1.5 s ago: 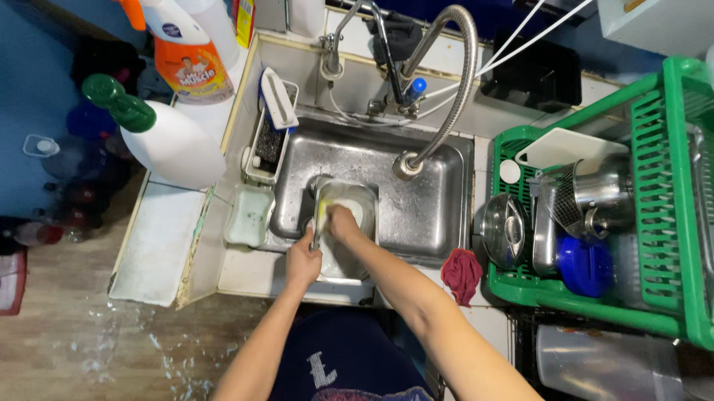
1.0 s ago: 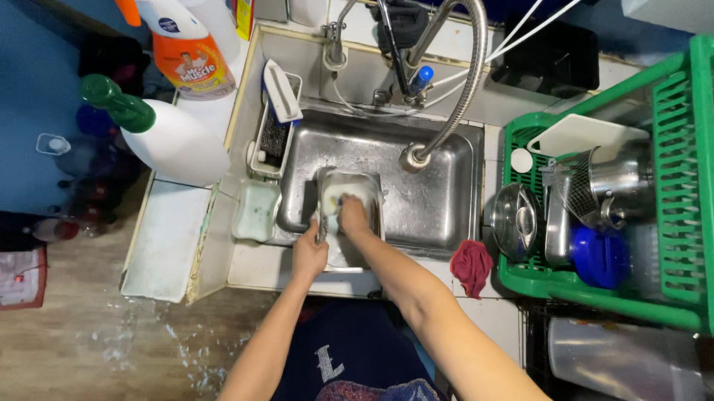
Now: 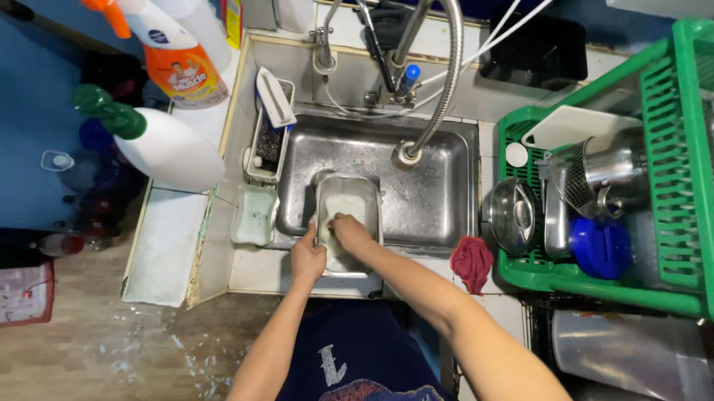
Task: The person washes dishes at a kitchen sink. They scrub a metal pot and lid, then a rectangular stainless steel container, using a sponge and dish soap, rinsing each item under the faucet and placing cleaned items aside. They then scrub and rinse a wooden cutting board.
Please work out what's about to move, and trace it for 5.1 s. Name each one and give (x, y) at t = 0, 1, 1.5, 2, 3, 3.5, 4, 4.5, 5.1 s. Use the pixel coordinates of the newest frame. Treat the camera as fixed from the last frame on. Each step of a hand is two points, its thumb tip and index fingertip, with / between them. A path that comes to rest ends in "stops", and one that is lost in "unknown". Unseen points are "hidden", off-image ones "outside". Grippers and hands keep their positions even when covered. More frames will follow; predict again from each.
rectangular stainless steel container: (348, 223) (348, 215) (348, 221) (352, 222) (354, 211) (346, 204) (347, 208) (352, 202) (344, 189)
yellow and green sponge: (330, 226) (339, 194) (344, 177) (363, 185) (376, 201) (323, 222) (329, 228) (301, 206) (278, 215)
left hand: (318, 248)/(312, 222) (320, 236)/(316, 211) (319, 233)/(318, 207) (321, 236)/(319, 209) (323, 228)/(324, 201) (306, 208)/(316, 208) (304, 208)/(323, 212) (337, 205)/(341, 196) (353, 230)/(351, 223)
right hand: (338, 228)/(333, 224) (365, 226)/(368, 219) (348, 197)/(340, 191) (370, 208)/(370, 202) (376, 221)/(378, 215) (324, 227)/(321, 217) (330, 235)/(324, 222) (322, 208)/(306, 194) (298, 217)/(289, 208)

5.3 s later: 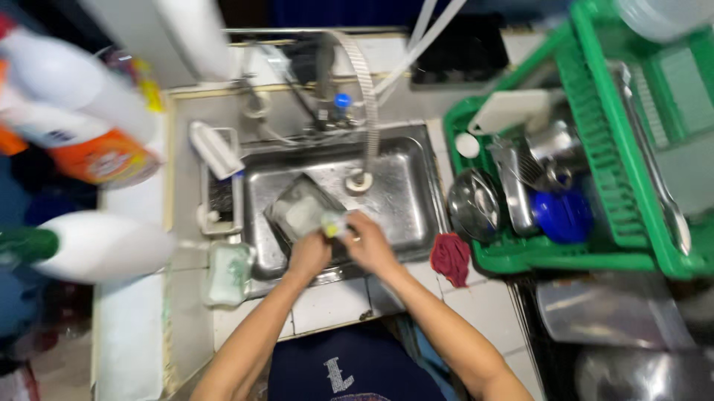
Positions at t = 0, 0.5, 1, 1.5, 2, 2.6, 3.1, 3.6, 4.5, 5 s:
rectangular stainless steel container: (307, 216) (333, 224) (297, 239) (305, 219) (299, 237) (306, 225) (317, 218) (312, 205) stops
yellow and green sponge: (332, 227) (316, 204) (313, 207) (309, 209) (296, 217) (337, 232) (333, 207) (361, 225) (220, 265) (220, 265)
left hand: (330, 235)/(327, 232) (301, 214)/(317, 219) (251, 250)/(258, 241) (269, 228)/(282, 220) (261, 238)/(271, 229) (259, 240)/(271, 229) (302, 210)/(303, 207) (330, 245)/(338, 239) (280, 251)/(257, 241) (283, 252)/(266, 242)
right hand: (344, 233)/(340, 221) (314, 221)/(316, 211) (339, 189)/(325, 198) (303, 229)/(303, 213) (292, 229)/(280, 223) (332, 236)/(340, 216) (342, 222)/(340, 212) (378, 219)/(374, 212) (287, 214)/(286, 200) (277, 184)/(275, 171)

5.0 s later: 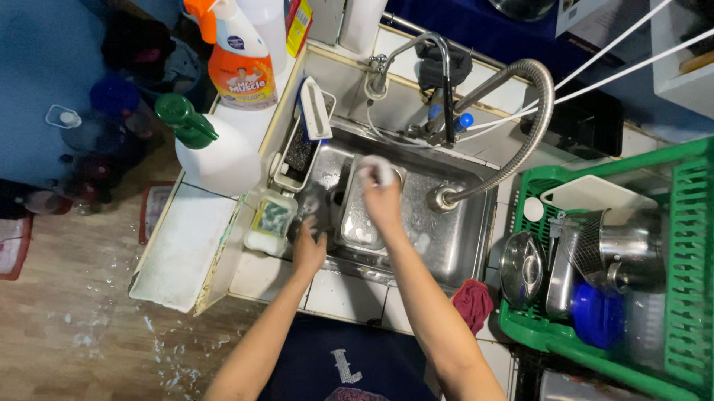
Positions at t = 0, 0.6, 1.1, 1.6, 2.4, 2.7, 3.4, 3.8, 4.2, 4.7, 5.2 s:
dark steel wool scrubber: (299, 153) (301, 149) (303, 147) (386, 192) (405, 206) (396, 224) (386, 244) (393, 202) (396, 196) (395, 207) (399, 181)
left hand: (325, 231)/(313, 214) (335, 214)/(318, 193) (340, 188)/(312, 166) (375, 173)/(369, 159) (381, 175)/(372, 159) (350, 219)/(345, 192) (342, 212)/(339, 182) (340, 214)/(339, 184) (343, 212)/(343, 183) (340, 219)/(342, 190) (339, 218)/(342, 189)
right hand: (363, 170)/(367, 158) (306, 147)/(305, 146) (311, 138)/(307, 129) (397, 183)/(389, 180) (420, 191)/(398, 189) (392, 228)/(412, 217) (388, 253)/(393, 240) (397, 206)/(404, 191) (396, 197)/(402, 180) (397, 211)/(404, 198) (403, 192)/(407, 173)

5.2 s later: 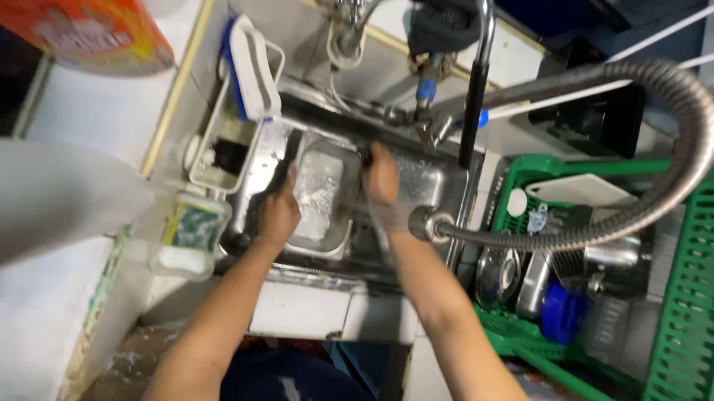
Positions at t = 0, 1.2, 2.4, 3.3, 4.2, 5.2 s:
rectangular stainless steel container: (325, 196) (326, 196) (324, 184) stops
dark steel wool scrubber: (366, 158) (352, 228) (337, 211) (350, 210) hidden hidden
left hand: (289, 201)/(293, 165) (291, 200)/(294, 163) (328, 209)/(337, 185) (331, 216)/(345, 187) (323, 212)/(340, 182) (323, 213)/(339, 187)
right hand: (370, 172)/(376, 149) (356, 231)/(358, 217) (320, 225)/(323, 211) (330, 202)/(332, 192) (330, 188)/(338, 180) (309, 188)/(321, 168)

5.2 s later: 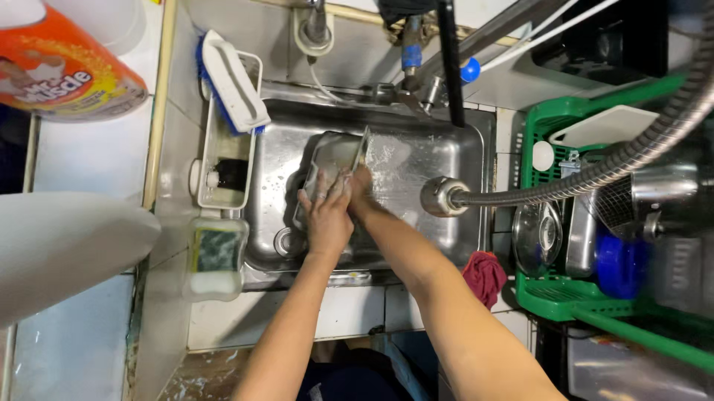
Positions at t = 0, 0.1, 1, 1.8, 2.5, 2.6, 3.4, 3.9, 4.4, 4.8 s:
dark steel wool scrubber: hidden hidden hidden hidden hidden (364, 201) (361, 185) hidden hidden hidden
right hand: (321, 188)/(328, 165) (320, 192)/(330, 162) (327, 195)/(335, 166) (330, 196)/(331, 170) (340, 209)/(335, 190) (357, 204)/(356, 190) (344, 191)/(343, 179) (334, 191)/(338, 172) (334, 192)/(336, 170) (339, 190)/(344, 168)

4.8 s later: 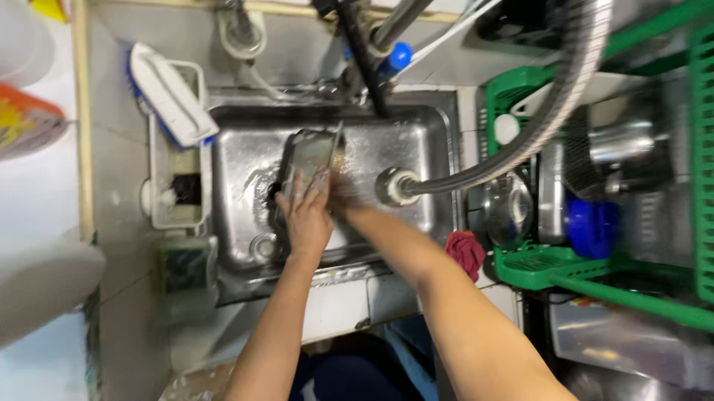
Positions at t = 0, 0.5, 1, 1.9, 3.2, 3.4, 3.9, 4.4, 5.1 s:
right hand: (311, 187)/(314, 163) (310, 188)/(310, 168) (340, 158)/(343, 147) (319, 188)/(320, 174) (329, 164)/(343, 171) (331, 149)/(341, 156) (335, 155)/(345, 162) stops

